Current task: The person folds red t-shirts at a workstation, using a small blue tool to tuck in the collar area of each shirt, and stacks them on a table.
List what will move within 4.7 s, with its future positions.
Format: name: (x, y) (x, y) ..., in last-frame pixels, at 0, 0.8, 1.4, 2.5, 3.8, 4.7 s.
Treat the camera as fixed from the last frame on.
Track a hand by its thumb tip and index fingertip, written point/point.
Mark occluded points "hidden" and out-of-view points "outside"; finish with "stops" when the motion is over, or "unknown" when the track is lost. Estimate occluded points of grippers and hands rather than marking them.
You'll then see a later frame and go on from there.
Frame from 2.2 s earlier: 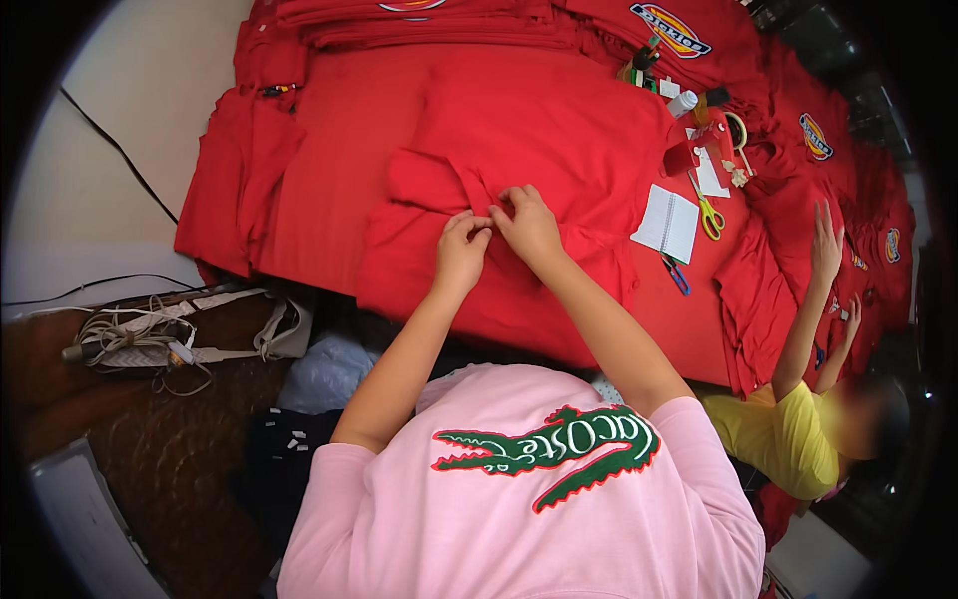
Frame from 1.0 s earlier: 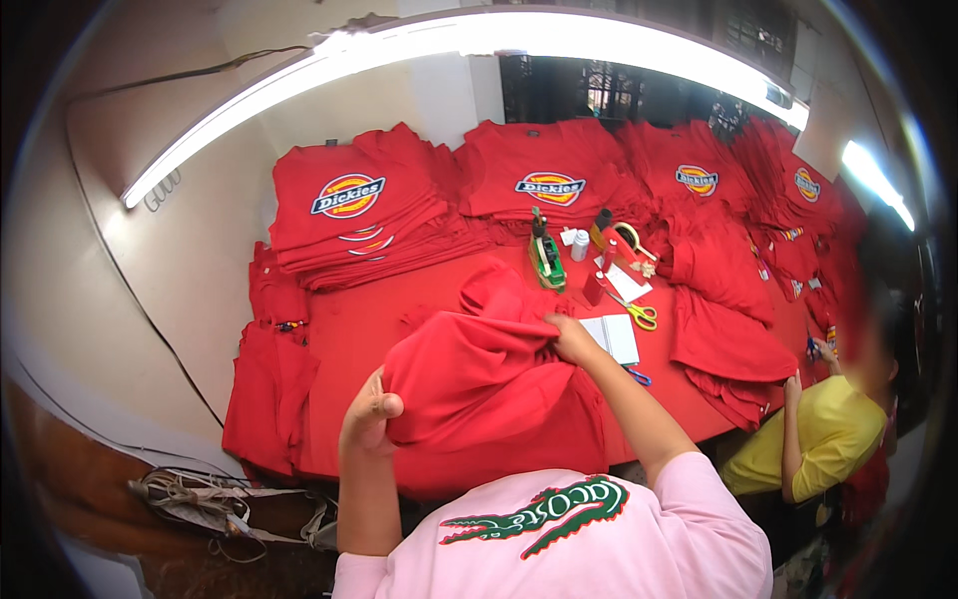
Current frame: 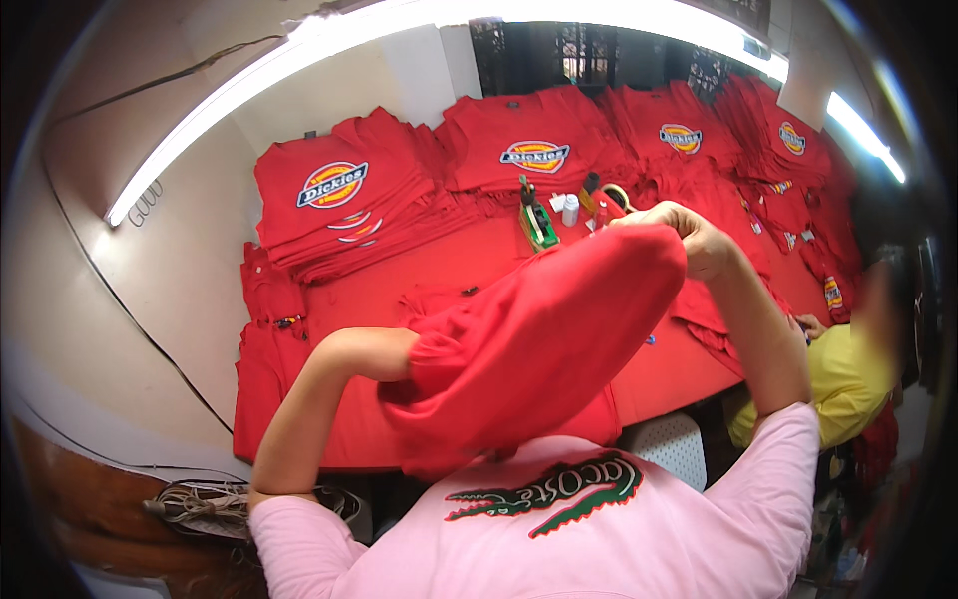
red Dickies t-shirt: (539, 337) (472, 241) (473, 249) (496, 360) (502, 351) (499, 368)
small red bottle with white nozzle: (585, 249) (585, 249) (585, 249) (585, 249) (587, 251) (564, 394)
left hand: (414, 374)/(407, 371) (219, 314)/(221, 306) (207, 252)/(208, 236) (395, 466)/(387, 469) (459, 472)/(458, 476) (500, 432)/(500, 426)
right hand: (626, 283)/(606, 275) (704, 202)/(709, 176) (672, 136)/(677, 107) (639, 407)/(646, 398) (586, 265)/(602, 257) (582, 399)/(564, 385)

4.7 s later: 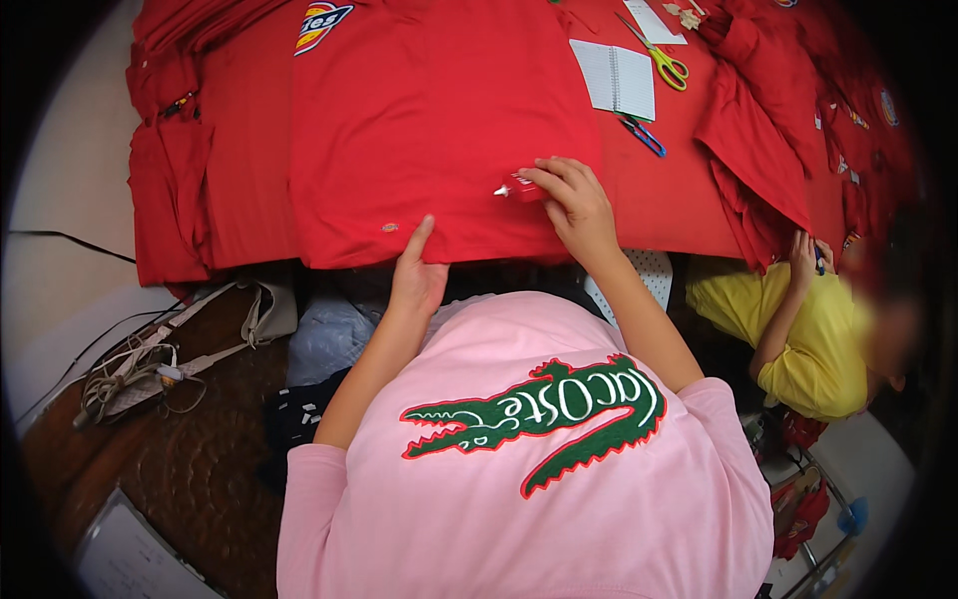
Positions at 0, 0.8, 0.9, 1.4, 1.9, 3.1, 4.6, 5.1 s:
red Dickies t-shirt: (442, 127) (431, 131) (432, 130) (430, 135) (431, 120) (454, 121) (387, 77) (407, 76)
small red bottle with white nozzle: (527, 186) (531, 156) (535, 156) (542, 154) (543, 154) (612, 136) stops
left hand: (428, 218)/(432, 206) (413, 248)/(413, 247) (410, 244)/(407, 248) (373, 242)/(377, 242) (466, 183)/(467, 175) (477, 190)/(482, 181) (343, 126)/(364, 133) (381, 143)/(408, 136)
right hand: (552, 199)/(530, 172) (539, 172)/(533, 146) (540, 171)/(536, 144) (537, 167)/(540, 141) (541, 172)/(539, 139) (601, 145)/(614, 126) (333, 153)/(345, 151) (355, 145)/(378, 150)

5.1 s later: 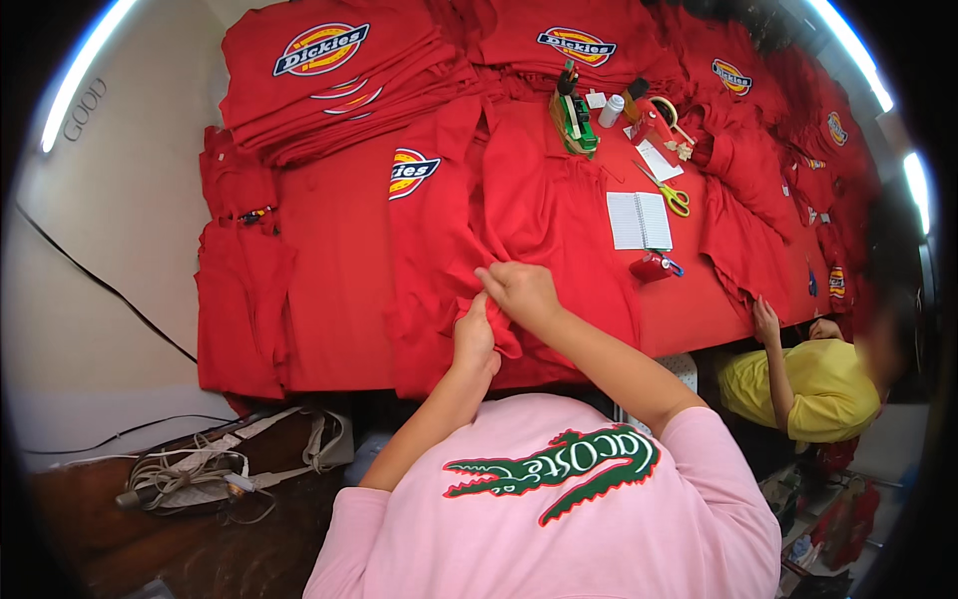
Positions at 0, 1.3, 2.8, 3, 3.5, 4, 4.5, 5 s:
red Dickies t-shirt: (501, 232) (497, 247) (502, 248) (513, 240) (535, 246) (513, 255) (498, 248) (492, 248)
left hand: (475, 288)/(495, 283) (453, 268)/(469, 280) (447, 269)/(459, 277) (449, 273)/(465, 268) (472, 281)/(493, 272) (469, 306)/(483, 294) (487, 302)/(490, 289) (460, 287)/(478, 285)
right hand: (472, 290)/(487, 296) (463, 304)/(480, 303) (432, 319)/(450, 319) (449, 303)/(464, 301) (469, 289)/(485, 295) (443, 354)/(459, 345) (492, 274)/(518, 293) (446, 347)/(463, 342)

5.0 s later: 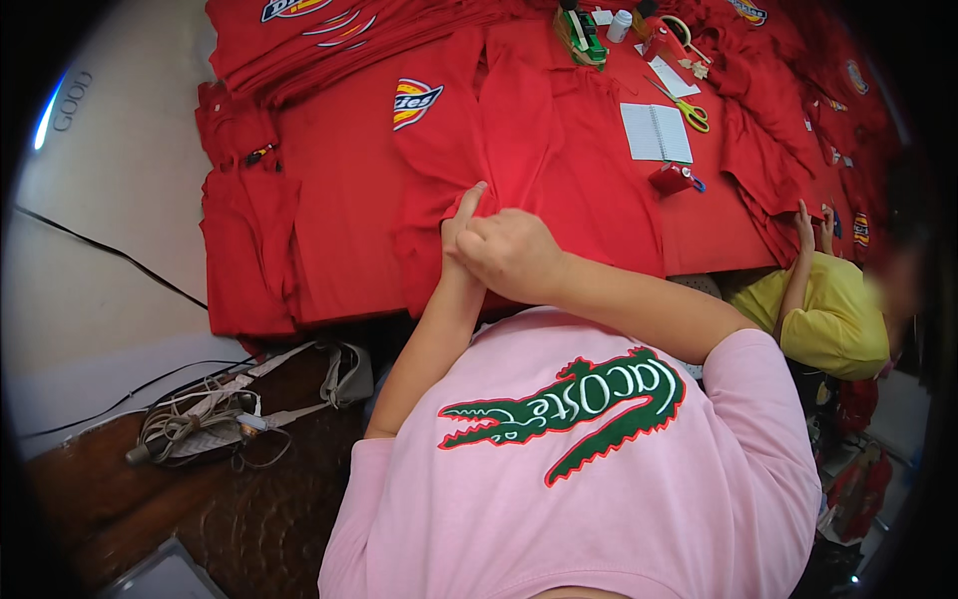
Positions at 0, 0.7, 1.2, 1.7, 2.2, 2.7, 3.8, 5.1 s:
left hand: (470, 193)/(490, 192) (472, 196)/(491, 193) (470, 197)/(489, 195) (439, 182)/(487, 178) (472, 209)/(480, 198) (476, 193)/(488, 202) (411, 189)/(474, 170) (469, 196)/(493, 194)
right hand: (456, 252)/(475, 247) (478, 179)/(498, 185) (473, 195)/(494, 201) (492, 151)/(490, 178) (501, 181)/(513, 202) (477, 223)/(488, 218) (497, 159)/(489, 172) (463, 205)/(481, 207)

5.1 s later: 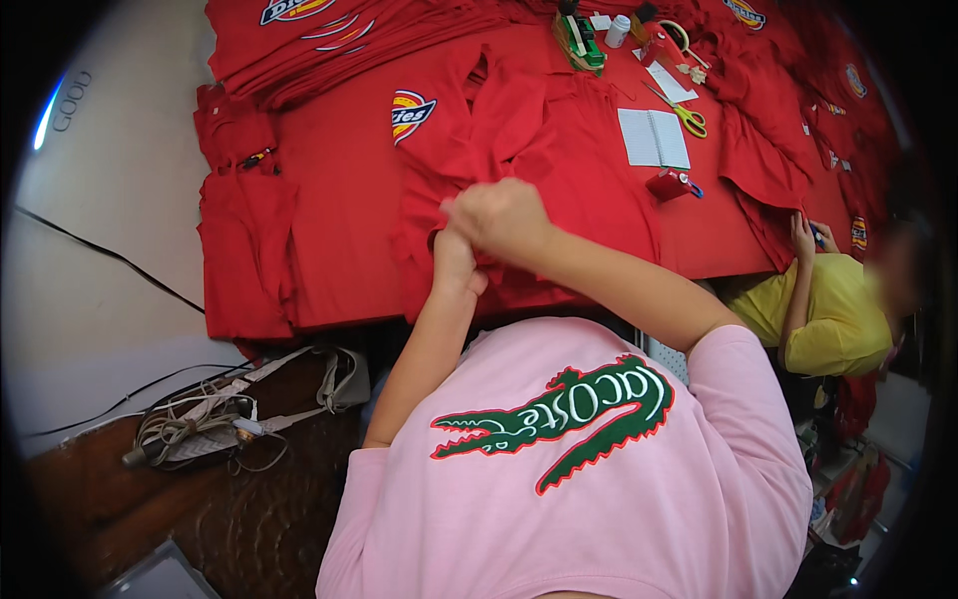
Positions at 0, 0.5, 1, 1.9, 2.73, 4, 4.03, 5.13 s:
red Dickies t-shirt: (494, 157) (486, 160) (473, 167) (472, 157) (490, 164) (459, 42) (458, 68) (495, 180)
left hand: (459, 204)/(484, 201) (443, 196)/(468, 186) (399, 181)/(450, 169) (439, 179)/(456, 187) (443, 182)/(477, 177) (248, 120)/(266, 177) (267, 140)/(284, 175) (419, 257)/(421, 262)
right hand: (453, 214)/(471, 216) (459, 180)/(483, 179) (510, 127)/(509, 127) (456, 202)/(459, 194) (508, 162)/(523, 161) (722, 82)/(682, 30) (709, 101)/(671, 55) (558, 156)/(571, 124)

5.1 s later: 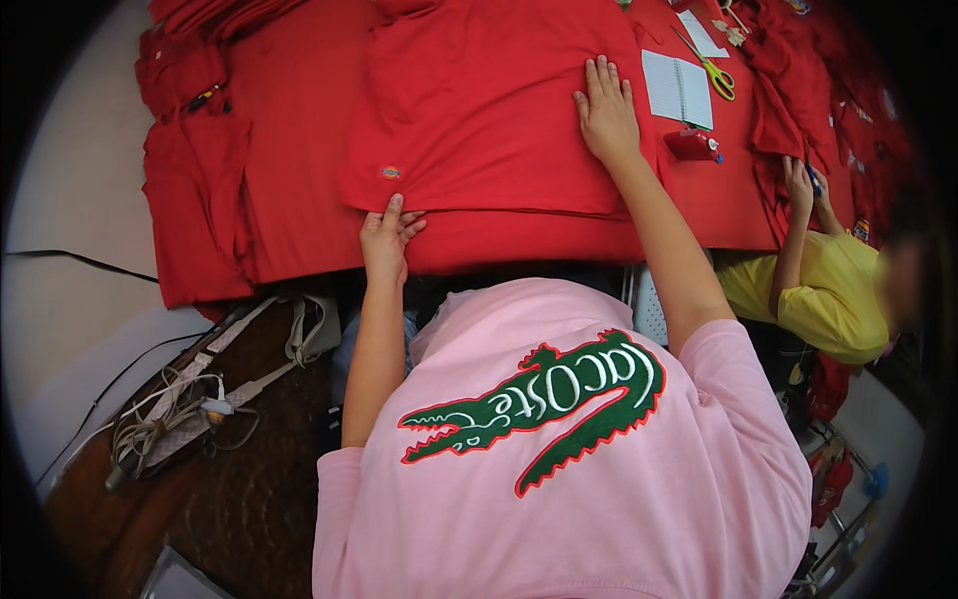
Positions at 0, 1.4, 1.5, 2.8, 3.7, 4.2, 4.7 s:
red Dickies t-shirt: (494, 112) (487, 110) (485, 108) (503, 143) (489, 136) (475, 127) (497, 121)
left hand: (396, 196)/(399, 201) (410, 206)/(403, 204) (410, 206)/(402, 205) (391, 314)/(361, 291) (392, 151)/(355, 127) (344, 97)/(342, 111) (348, 96)/(340, 104)
right hand: (571, 93)/(591, 60) (554, 150)/(565, 111) (525, 182)/(527, 138) (694, 291)/(673, 266) (571, 95)/(590, 63) (554, 39)/(565, 47) (561, 48)/(573, 43)

